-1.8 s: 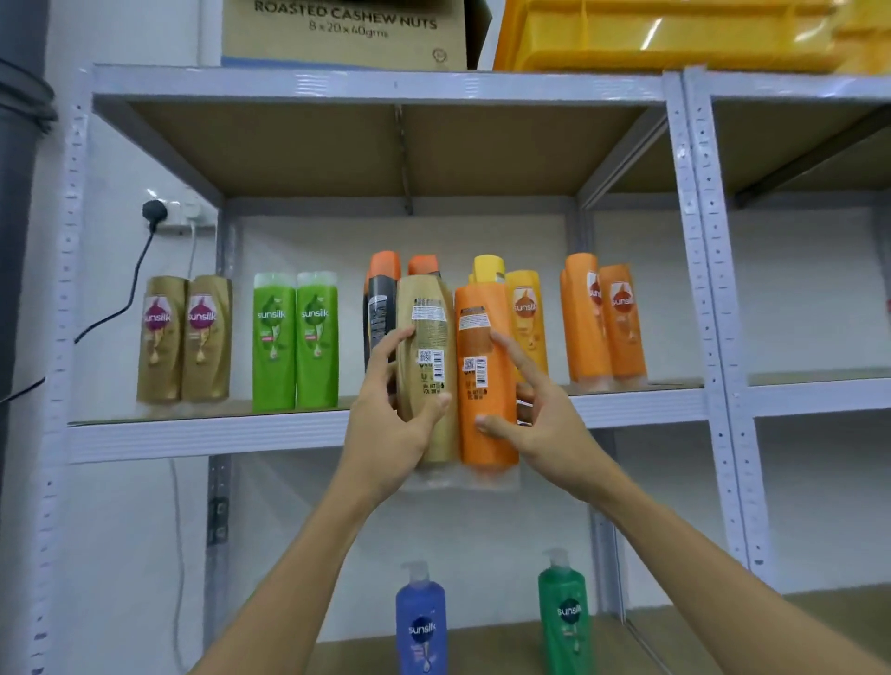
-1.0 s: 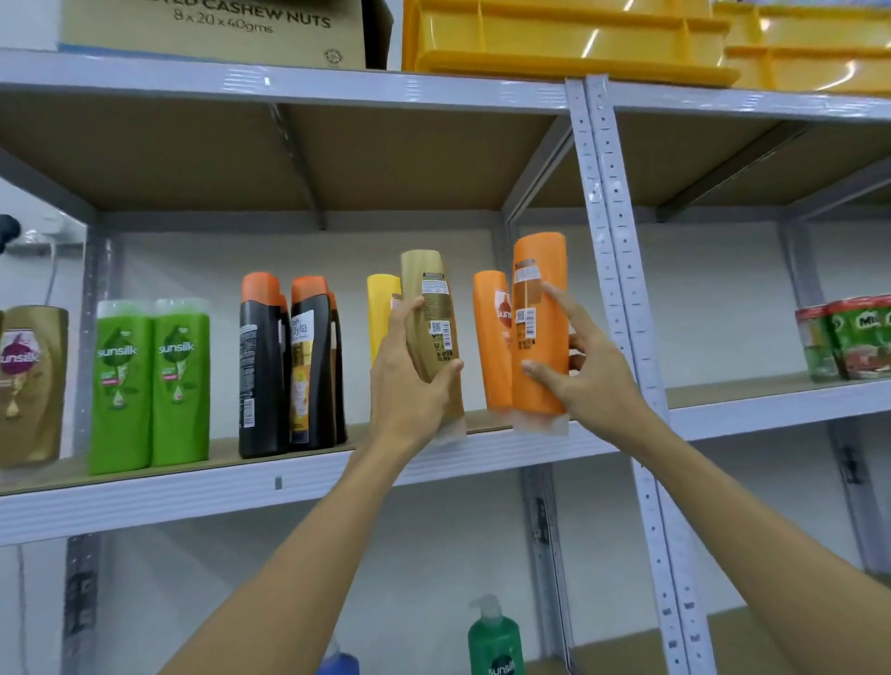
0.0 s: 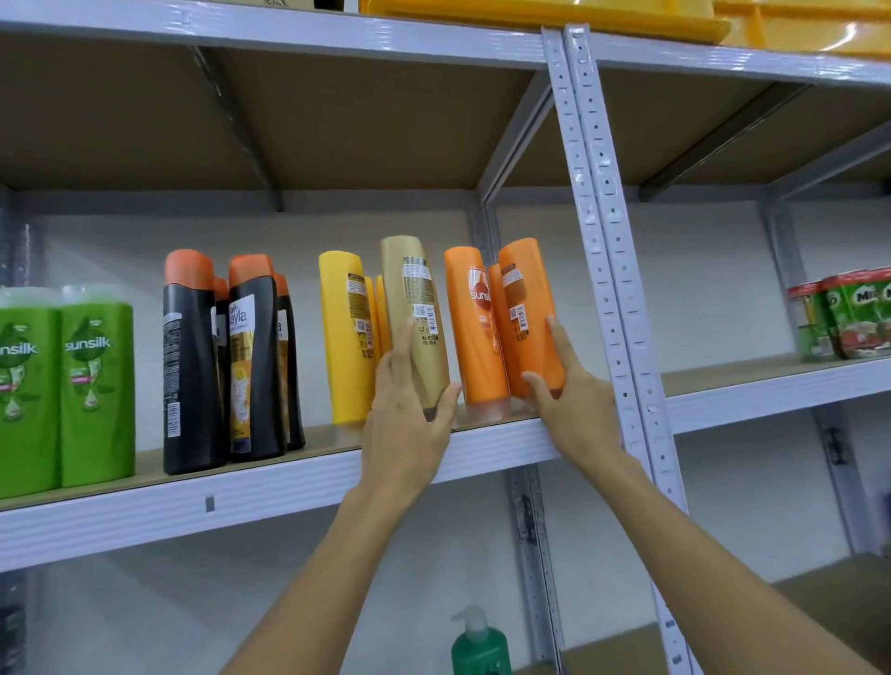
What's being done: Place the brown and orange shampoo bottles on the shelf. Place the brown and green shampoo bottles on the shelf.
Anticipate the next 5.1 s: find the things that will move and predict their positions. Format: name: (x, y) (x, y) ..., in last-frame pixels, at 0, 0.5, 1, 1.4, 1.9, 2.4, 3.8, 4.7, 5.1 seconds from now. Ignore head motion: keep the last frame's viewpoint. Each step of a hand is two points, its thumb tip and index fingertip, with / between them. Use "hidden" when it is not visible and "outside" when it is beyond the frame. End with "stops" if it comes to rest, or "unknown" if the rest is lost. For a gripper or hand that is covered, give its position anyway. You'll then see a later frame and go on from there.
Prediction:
brown shampoo bottle: (416, 331) (417, 332) (397, 330) (250, 355) outside outside outside outside outside
left hand: (460, 379)/(410, 314) (457, 405)/(421, 331) (430, 410)/(392, 334) (267, 455)/(214, 374) outside outside outside outside outside
right hand: (524, 369)/(559, 312) (527, 375)/(559, 323) (482, 376)/(523, 318) (320, 432)/(362, 350) (36, 475)/(99, 369) outside outside outside outside

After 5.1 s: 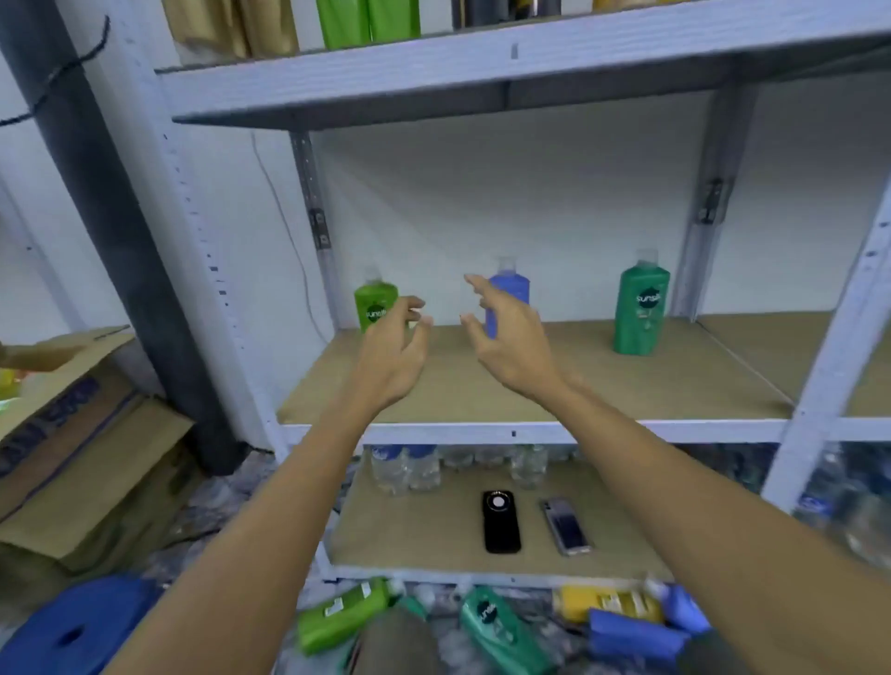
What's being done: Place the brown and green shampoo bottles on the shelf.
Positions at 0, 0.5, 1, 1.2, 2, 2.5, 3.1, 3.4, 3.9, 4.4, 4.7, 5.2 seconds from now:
left hand: (427, 318)/(425, 308) (500, 467)/(482, 440) (519, 568)/(501, 543) (525, 614)/(512, 586) outside outside outside outside outside outside outside (626, 674)/(608, 620)
right hand: (464, 317)/(470, 281) (541, 483)/(548, 444) (570, 584)/(584, 545) (584, 613)/(598, 578) outside outside outside outside outside outside outside outside/(688, 640)

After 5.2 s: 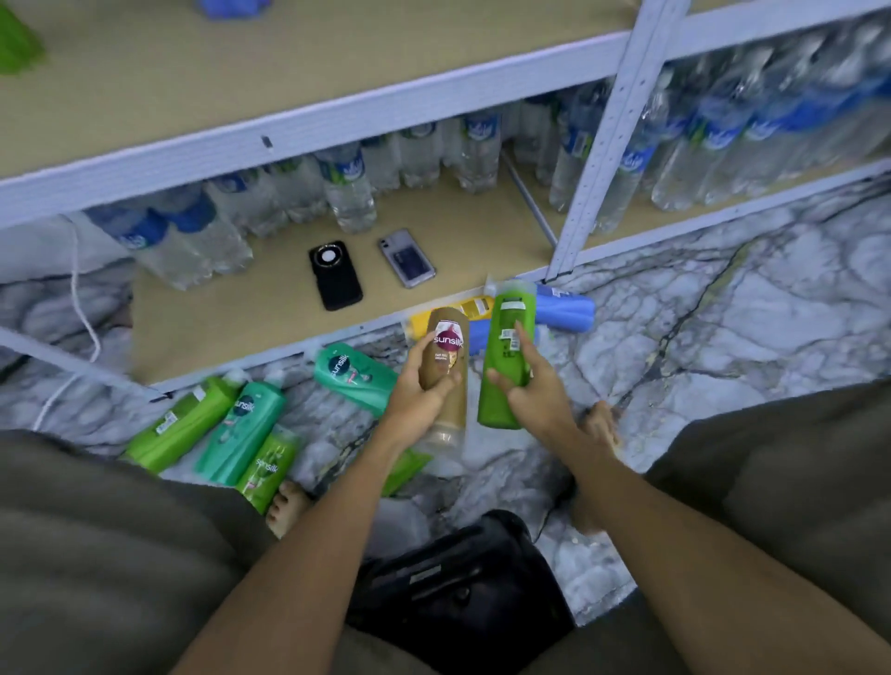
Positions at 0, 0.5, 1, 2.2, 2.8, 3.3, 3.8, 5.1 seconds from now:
brown shampoo bottle: (445, 379) (340, 243) outside hidden hidden hidden hidden hidden
green shampoo bottle: (507, 356) (437, 205) outside hidden hidden hidden hidden hidden
left hand: (458, 374)/(439, 333) (367, 246)/(319, 193) outside unknown
right hand: (488, 371)/(514, 323) (418, 237)/(441, 146) outside unknown

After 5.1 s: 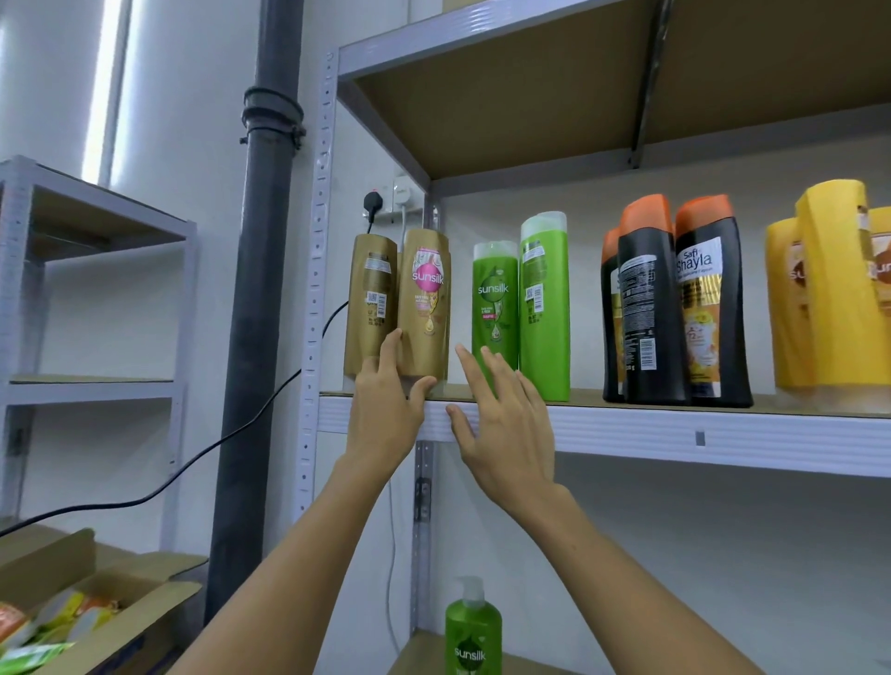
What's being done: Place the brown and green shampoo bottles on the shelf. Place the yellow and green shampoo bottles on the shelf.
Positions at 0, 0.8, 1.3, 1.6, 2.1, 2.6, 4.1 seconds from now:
left hand: (429, 377)/(396, 331) (426, 452)/(411, 403) (451, 656)/(441, 597) outside outside outside outside
right hand: (456, 405)/(468, 347) (476, 442)/(476, 378) (524, 670)/(520, 555) outside outside outside outside

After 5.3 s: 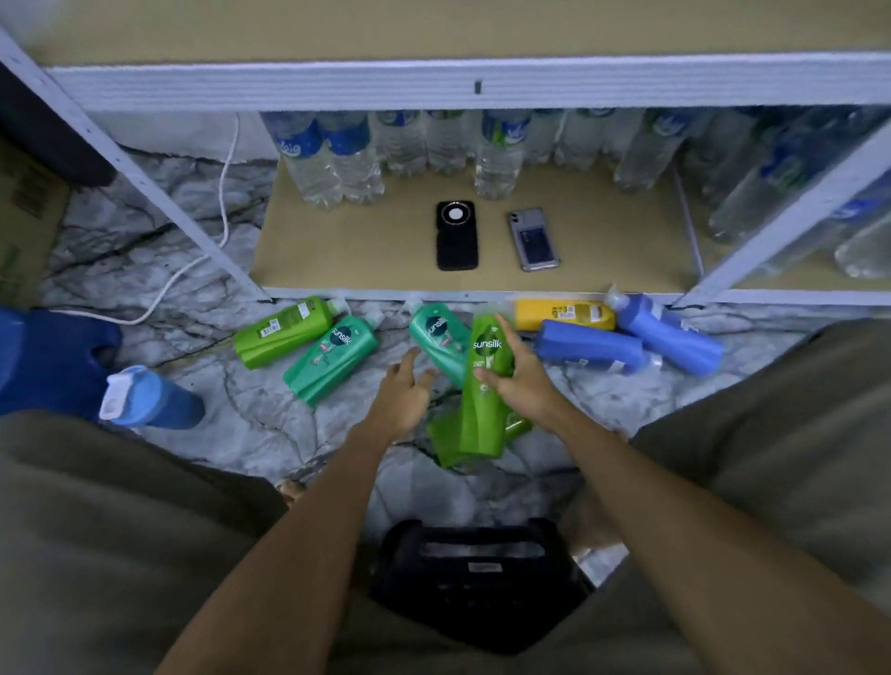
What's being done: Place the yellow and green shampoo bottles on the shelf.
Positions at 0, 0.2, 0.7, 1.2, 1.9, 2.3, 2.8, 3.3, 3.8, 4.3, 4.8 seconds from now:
green shampoo bottle: (486, 383) (538, 376) (597, 359) (597, 354) (599, 372) (595, 379) (597, 372) (616, 331) (737, 157) hidden hidden
yellow shampoo bottle: (560, 315) (560, 315) (560, 315) (558, 310) (567, 333) (552, 339) (552, 344) (551, 310) (560, 73) hidden hidden
left hand: (430, 367)/(420, 346) (468, 370)/(459, 342) (526, 346)/(523, 318) (524, 326)/(538, 303) (542, 367)/(566, 325) (546, 363)/(562, 318) (550, 371)/(552, 319) (547, 344)/(547, 257) (563, 139)/outside unknown
right hand: (476, 373)/(495, 314) (525, 366)/(548, 309) (588, 355)/(616, 310) (588, 354)/(615, 309) (592, 368)/(618, 330) (590, 373)/(607, 341) (594, 352)/(608, 327) (608, 305)/(631, 287) (682, 110)/outside unknown

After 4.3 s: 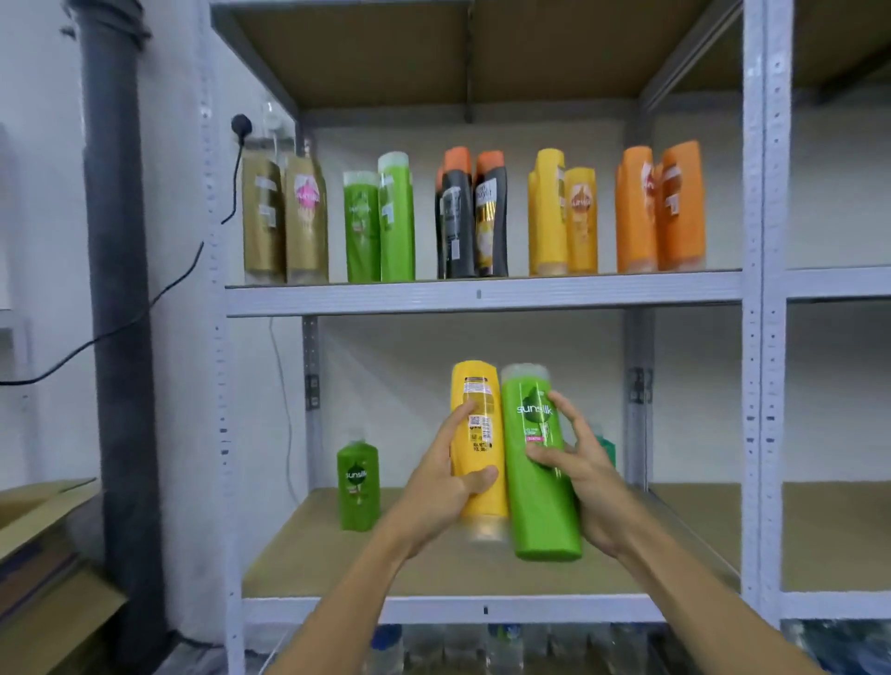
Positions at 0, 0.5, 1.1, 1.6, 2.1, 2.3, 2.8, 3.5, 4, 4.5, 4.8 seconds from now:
green shampoo bottle: (539, 463) (555, 318) (642, 218) (670, 212) (660, 223) (655, 227) (602, 220) (413, 195) (366, 213) (356, 215) (359, 218)
yellow shampoo bottle: (479, 448) (503, 310) (584, 199) (601, 201) (597, 207) (595, 208) (573, 208) stops
left hand: (496, 474)/(482, 403) (518, 344)/(507, 280) (606, 231)/(587, 176) (620, 231)/(599, 183) (609, 258)/(589, 206) (604, 260)/(588, 209) (541, 296)/(539, 258) (366, 301)/(347, 269) (350, 297)/(336, 271) (337, 297)/(336, 274) (335, 297)/(337, 275)
right hand: (523, 453)/(539, 396) (542, 315)/(567, 256) (628, 217)/(665, 160) (654, 210)/(689, 154) (645, 221)/(675, 166) (641, 224)/(670, 171) (588, 218)/(613, 164) (398, 196)/(421, 146) (348, 214)/(369, 166) (347, 241)/(369, 184) (352, 261)/(372, 206)

